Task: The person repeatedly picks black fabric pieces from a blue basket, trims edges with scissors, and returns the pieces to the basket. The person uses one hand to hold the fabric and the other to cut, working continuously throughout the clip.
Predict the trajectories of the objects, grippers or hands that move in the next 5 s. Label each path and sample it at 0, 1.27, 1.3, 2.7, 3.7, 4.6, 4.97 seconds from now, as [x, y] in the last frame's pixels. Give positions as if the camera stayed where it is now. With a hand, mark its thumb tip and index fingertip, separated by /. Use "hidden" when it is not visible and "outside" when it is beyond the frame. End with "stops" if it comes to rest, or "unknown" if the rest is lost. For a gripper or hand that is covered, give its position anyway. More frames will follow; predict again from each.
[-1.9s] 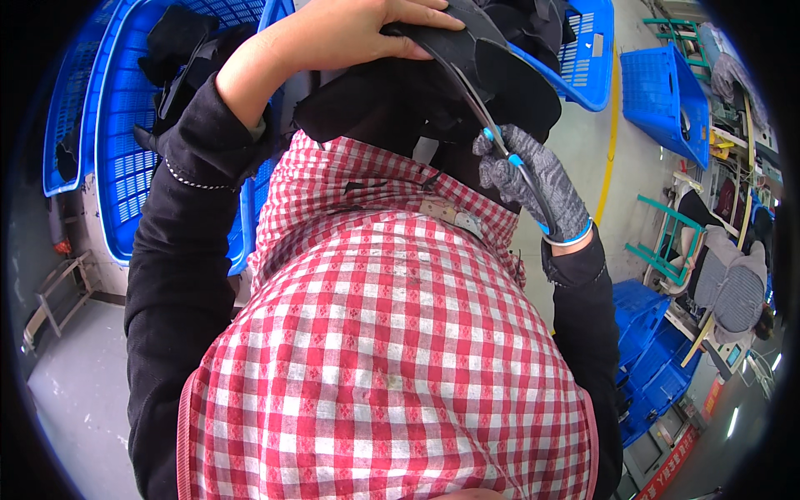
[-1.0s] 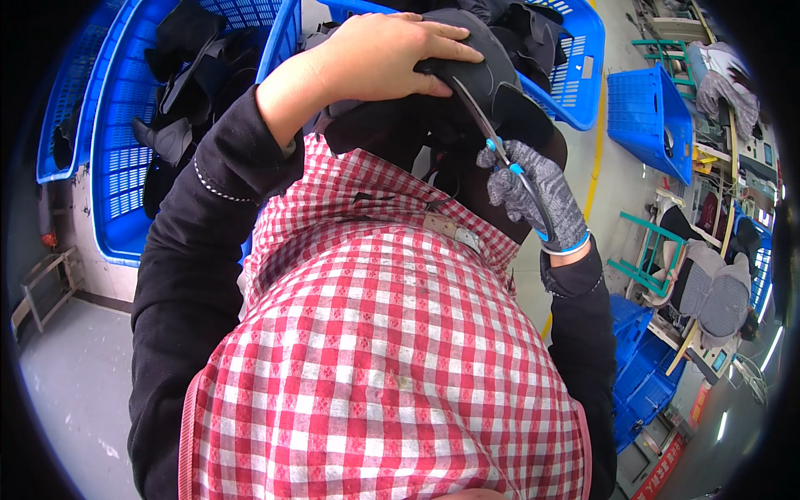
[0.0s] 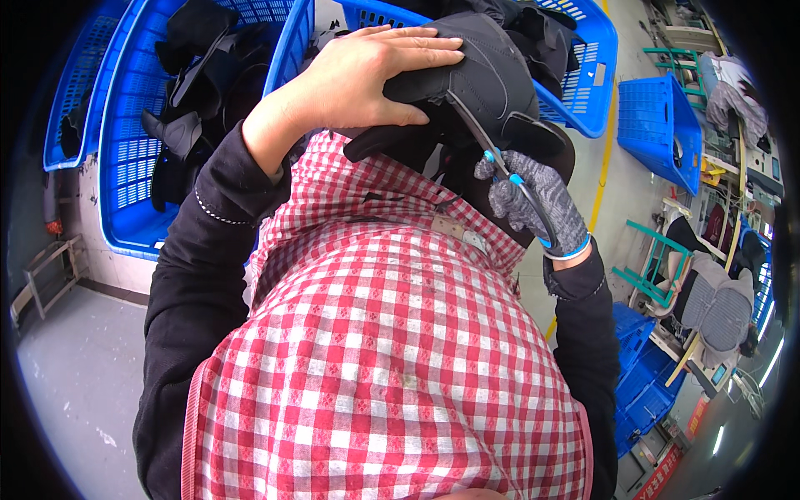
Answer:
blue-handled scissors: [499, 162] [546, 125] [549, 124] [469, 136] [524, 101] [484, 96] [570, 71]
black fabric shoe upper: [460, 85] [455, 67] [452, 67] [428, 132] [457, 108] [455, 58] [484, 79]
left hand: [415, 106]/[456, 57] [442, 61]/outside [451, 69]/[502, 3] [362, 191]/[353, 184] [438, 113]/[480, 93] [428, 23]/[421, 12] [447, 67]/[467, 56]
right hand: [497, 174]/[481, 164] [516, 123]/[521, 111] [514, 119]/[522, 105] [464, 144]/[488, 113] [492, 116]/[524, 80] [433, 119]/[508, 74] [547, 58]/[551, 52]

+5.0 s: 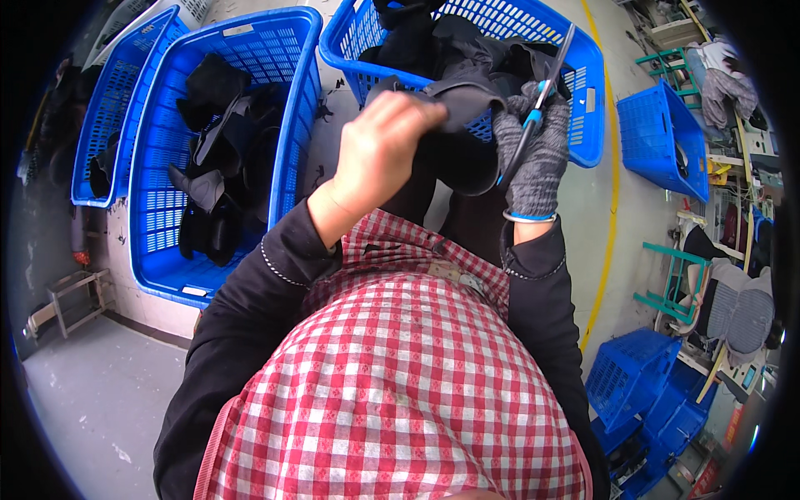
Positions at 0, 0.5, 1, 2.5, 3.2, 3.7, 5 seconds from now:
blue-handled scissors: [539, 105] [475, 181] [521, 210] [482, 204] [484, 202] [511, 217] [512, 205]
black fabric shoe upper: [456, 131] [425, 155] [450, 168] [460, 122] [462, 118] [465, 143] [462, 126]
left hand: [419, 125]/[435, 113] [381, 129]/[390, 116] [446, 156]/[463, 137] [458, 140]/[469, 137] [459, 148]/[469, 141] [461, 149]/[465, 137] [455, 146]/[459, 128]
right hand: [514, 97]/[519, 90] [422, 202]/[465, 163] [535, 209]/[519, 196] [495, 195]/[466, 200] [482, 203]/[467, 199] [518, 212]/[488, 214] [496, 232]/[498, 196]

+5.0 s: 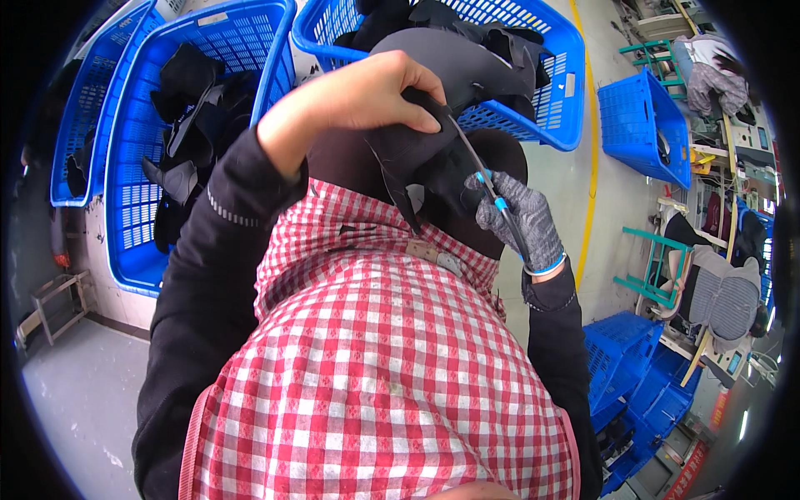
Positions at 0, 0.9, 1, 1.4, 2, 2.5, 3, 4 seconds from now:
blue-handled scissors: [489, 186] [485, 183] [485, 181] [475, 173] [533, 186] [523, 138] [524, 138] [523, 158]
black fabric shoe upper: [438, 106] [440, 103] [442, 105] [441, 100] [394, 96] [369, 174] [405, 155] [420, 154]
left hand: [430, 127]/[434, 108] [422, 120]/[425, 122] [421, 119]/[426, 122] [422, 123]/[425, 123] [350, 36]/[356, 37] [490, 181]/[493, 196] [245, 58]/[272, 45] [406, 153]/[415, 125]
right hand: [472, 213]/[474, 177] [467, 206]/[473, 169] [467, 204]/[476, 163] [457, 197]/[469, 154] [546, 186]/[513, 169] [508, 137]/[516, 109] [486, 149]/[512, 120] [484, 158]/[494, 136]

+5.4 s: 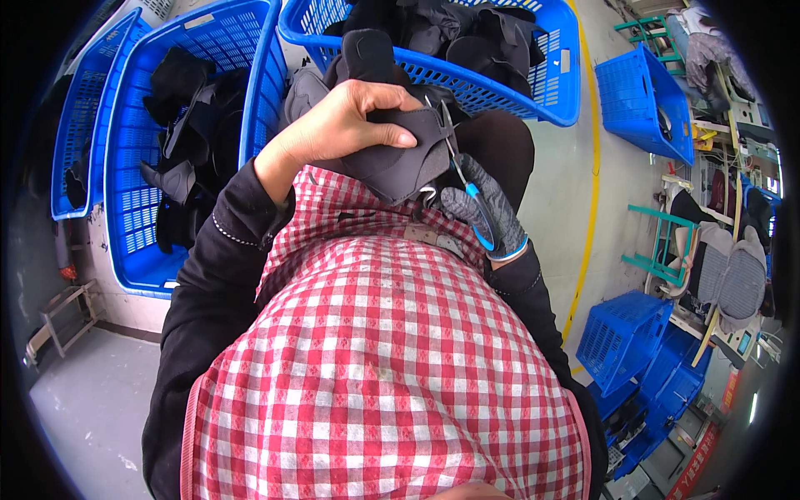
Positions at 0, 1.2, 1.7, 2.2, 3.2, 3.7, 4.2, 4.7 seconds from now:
blue-handled scissors: [461, 174] [463, 166] [454, 178] [457, 180] [482, 176] [481, 169] stops
black fabric shoe upper: [398, 147] [399, 142] [388, 141] [388, 142] [397, 128] [397, 129] [394, 125] [390, 121]
left hand: [412, 147]/[426, 120] [415, 126]/[415, 95] [406, 137]/[393, 101] [408, 144]/[398, 106] [425, 153]/[401, 48] [429, 150]/[404, 50] [413, 147]/[393, 60] [415, 146]/[392, 60]
right hand: [439, 195]/[441, 158] [445, 184]/[448, 147] [440, 200]/[434, 166] [446, 198]/[436, 173] [471, 199]/[466, 180] [471, 189]/[467, 164] [484, 178]/[464, 180] [455, 180]/[460, 152]

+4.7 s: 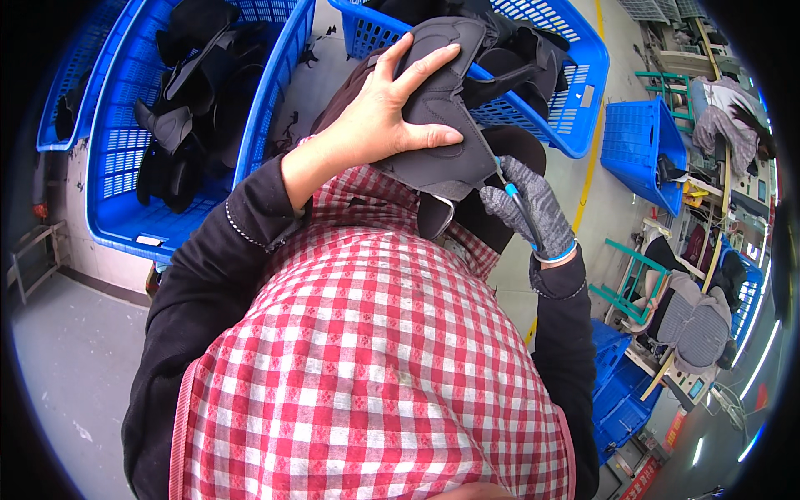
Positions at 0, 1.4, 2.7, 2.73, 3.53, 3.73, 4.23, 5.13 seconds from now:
blue-handled scissors: [504, 180] [539, 168] [487, 183] [487, 182] [479, 176] [474, 176] [471, 178] [519, 176]
black fabric shoe upper: [435, 117] [437, 116] [429, 82] [428, 81] [430, 79] [422, 78] [419, 76] [434, 87]
left hand: [452, 149]/[455, 58] [452, 153]/[454, 60] [422, 51]/[430, 36] [421, 50]/[429, 35] [418, 55]/[415, 19] [413, 56]/[408, 15] [407, 59]/[403, 20] [424, 154]/[414, 141]
right hand: [477, 190]/[485, 164] [527, 156]/[515, 150] [482, 200]/[475, 185] [482, 197]/[475, 183] [470, 190]/[458, 179] [461, 195]/[454, 176] [457, 196]/[453, 177] [499, 162]/[490, 138]

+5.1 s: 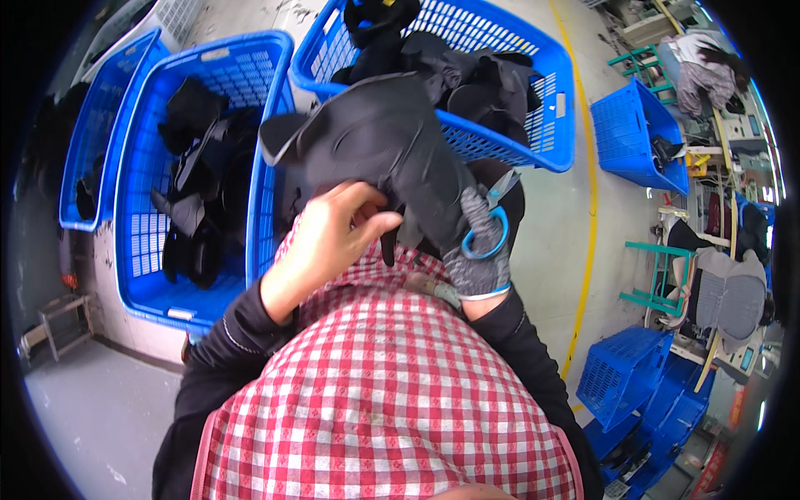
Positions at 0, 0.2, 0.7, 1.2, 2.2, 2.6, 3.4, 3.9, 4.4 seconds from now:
blue-handled scissors: [490, 210] [498, 233] [494, 245] [491, 239] [478, 239] [551, 202] [490, 246] [470, 271] [462, 261]
black fabric shoe upper: [388, 150] [403, 149] [438, 180] [443, 178] [441, 179] [384, 176] [404, 192] [404, 186] [406, 181]
left hand: [389, 214]/[380, 204] [399, 180]/[398, 193] [438, 202]/[423, 215] [442, 196]/[432, 200] [477, 137]/[483, 98] [322, 147]/[310, 142] [384, 234]/[390, 179] [377, 219]/[393, 184] [381, 211]/[387, 182]
right hand: [466, 202]/[455, 181] [451, 236]/[464, 203] [479, 246]/[486, 231] [500, 235]/[485, 231] [434, 264]/[475, 228] [562, 203]/[541, 186] [484, 256]/[470, 243] [463, 293]/[459, 268] [455, 275]/[447, 256]

